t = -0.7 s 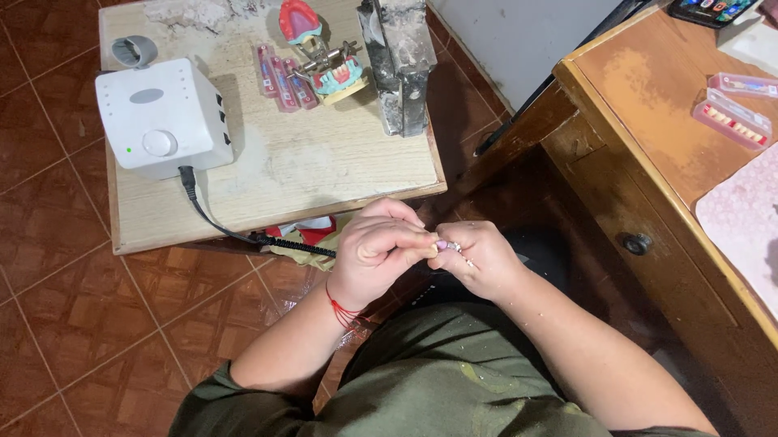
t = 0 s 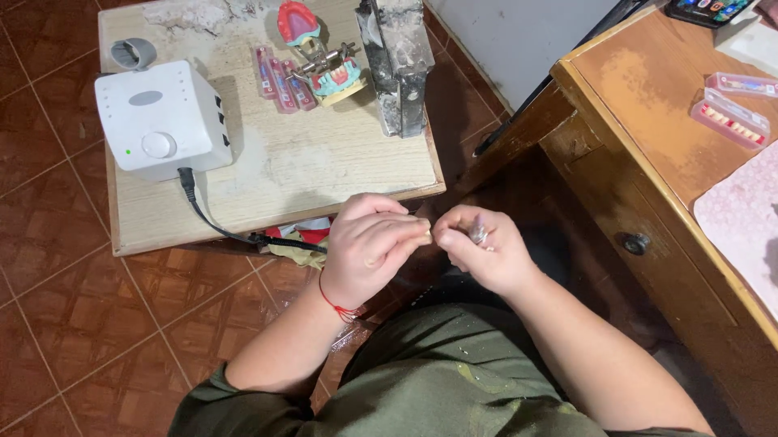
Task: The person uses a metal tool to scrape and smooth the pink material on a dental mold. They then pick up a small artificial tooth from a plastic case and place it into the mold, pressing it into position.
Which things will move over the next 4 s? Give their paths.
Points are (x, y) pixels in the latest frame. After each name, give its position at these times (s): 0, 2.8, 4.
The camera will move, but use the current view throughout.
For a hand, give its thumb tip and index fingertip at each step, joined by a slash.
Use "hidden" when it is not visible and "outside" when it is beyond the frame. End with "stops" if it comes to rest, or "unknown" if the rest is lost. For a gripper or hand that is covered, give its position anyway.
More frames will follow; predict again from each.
grey rotary dental handpiece: (480, 237) (274, 174) hidden
left hand: (426, 233)/(429, 228) (309, 224)/(305, 220) (669, 170)/(667, 165)
right hand: (438, 234)/(439, 245) (403, 220)/(414, 190) outside

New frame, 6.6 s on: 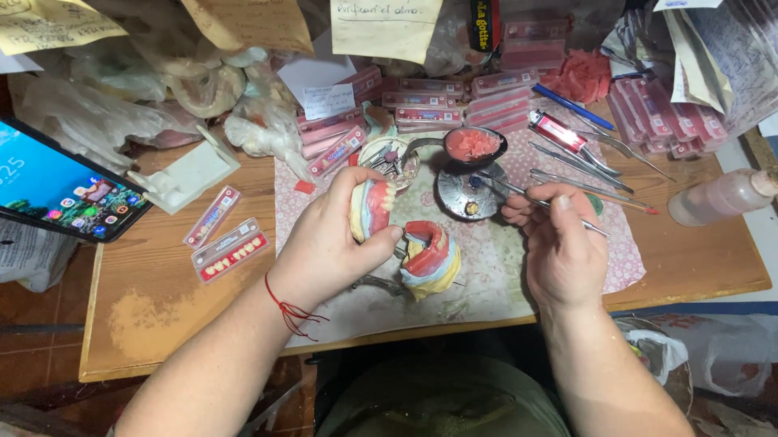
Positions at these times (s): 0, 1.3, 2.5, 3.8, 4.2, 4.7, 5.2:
metal wax carving tool: (542, 205) (539, 208) (476, 298) (561, 182) (550, 175) (508, 275) (493, 318)
right hand: (562, 201)/(536, 193) (560, 204)/(532, 197) (489, 304)/(466, 290) (561, 171)/(546, 168) (563, 162)/(537, 163) (545, 274)/(518, 268) (506, 327)/(485, 306)

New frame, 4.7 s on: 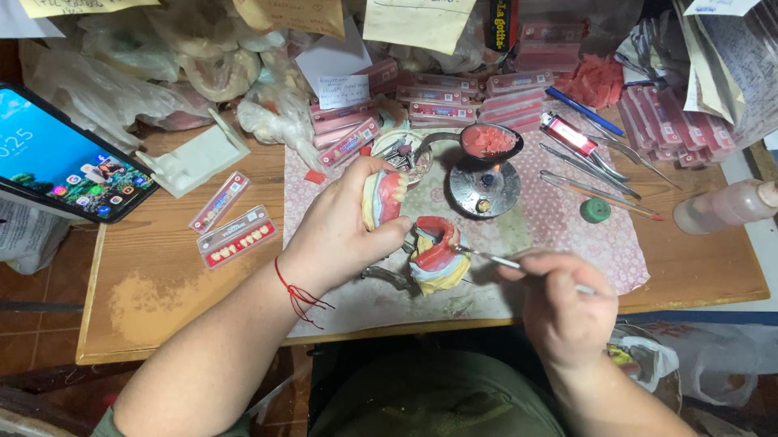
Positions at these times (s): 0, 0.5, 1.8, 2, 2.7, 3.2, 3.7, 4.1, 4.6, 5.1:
hinged dental mold with pink wax gums: (413, 235) (412, 236) (402, 233) (373, 211) (297, 169) (299, 174) (376, 230) (380, 238) stops
metal wax carving tool: (525, 269) (513, 309) (580, 201) (557, 214) (536, 232) stops
small artificial tooth: hidden hidden hidden hidden hidden hidden (471, 265) (452, 241) (417, 263) (414, 261)
left hand: (405, 223)/(389, 177) (405, 223)/(391, 179) (387, 213)/(375, 169) (352, 187)/(338, 143) (264, 138)/(237, 102) (270, 145)/(250, 113) (361, 212)/(355, 164) (369, 223)/(361, 172) stops
right hand: (557, 272)/(529, 265) (519, 322)/(497, 301) (583, 245)/(583, 194) (565, 219)/(560, 212) (315, 246)/(308, 231) (336, 266)/(334, 258) (479, 278)/(479, 259) (451, 252)/(452, 233) (417, 277)/(413, 258) (417, 274)/(412, 256)

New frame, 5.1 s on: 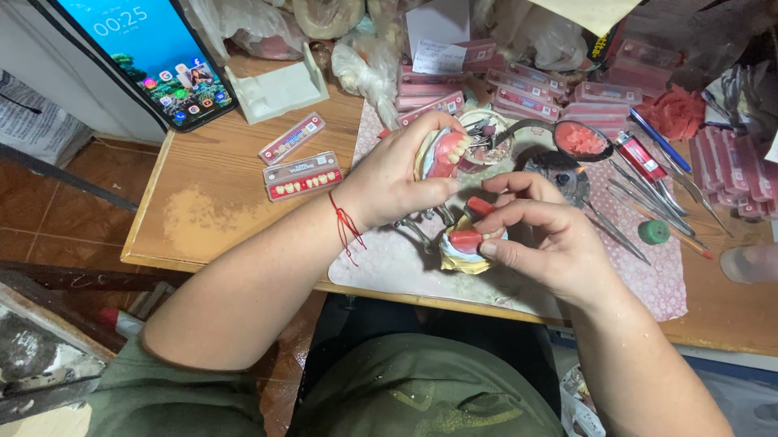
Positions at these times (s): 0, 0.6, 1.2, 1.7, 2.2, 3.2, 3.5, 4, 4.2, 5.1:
hinged dental mold with pink wax gums: (453, 208) (454, 209) (423, 218) (417, 211) stops
small artificial tooth: (483, 238) (478, 240) (420, 245) stops
left hand: (453, 186)/(458, 137) (451, 193)/(461, 145) (410, 203)/(443, 155) (394, 203)/(388, 169) (410, 248)/(414, 245) (416, 250)/(417, 243) (416, 250)/(418, 243) (411, 249)/(415, 241) (412, 249)/(414, 246) (415, 250)/(415, 248)
right hand: (484, 251)/(484, 232) (479, 260)/(479, 217) (425, 294)/(441, 221) (416, 290)/(437, 224) (416, 290)/(439, 224) (412, 290)/(434, 225) stops

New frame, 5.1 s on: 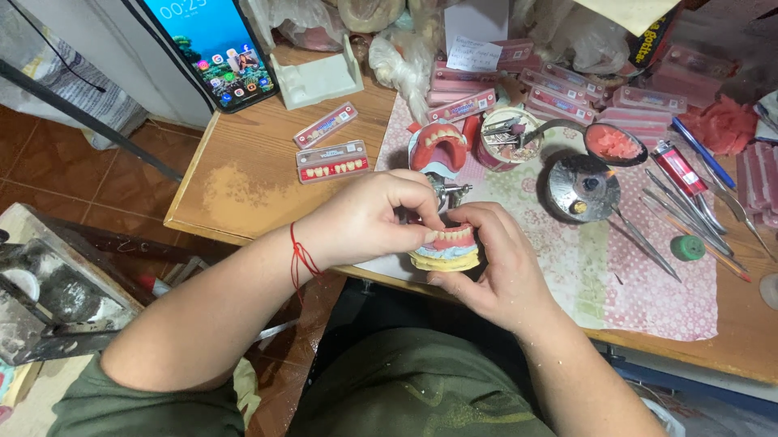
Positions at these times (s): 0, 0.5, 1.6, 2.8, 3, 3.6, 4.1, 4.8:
left hand: (432, 237)/(432, 234) (430, 235)/(432, 235) (426, 229)/(413, 235) (431, 238)/(435, 230) stops

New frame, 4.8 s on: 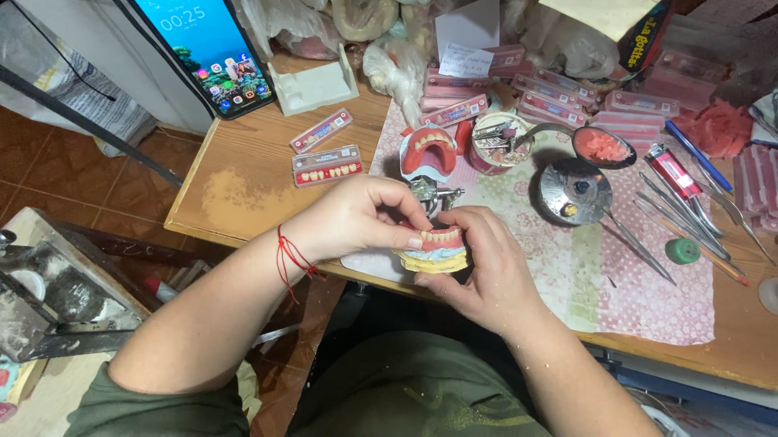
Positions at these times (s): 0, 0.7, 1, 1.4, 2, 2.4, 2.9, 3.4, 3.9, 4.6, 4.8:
left hand: (423, 252)/(426, 233) (416, 249)/(422, 220) (410, 228)/(415, 226) (408, 227)/(401, 233) (413, 228)/(402, 227) (415, 225)/(404, 228) (402, 228)/(402, 234) (547, 132)/(539, 136) (609, 133)/(599, 130) (422, 298)/(429, 221) (427, 288)/(423, 222)
right hand: (412, 278)/(441, 220) (413, 279)/(441, 219) (413, 278)/(442, 218) (414, 277)/(442, 219) (413, 277)/(442, 220) (415, 276)/(442, 220) (415, 276)/(442, 217) (482, 286)/(510, 215) (540, 258)/(541, 229) (441, 282)/(462, 221) (445, 269)/(462, 221)

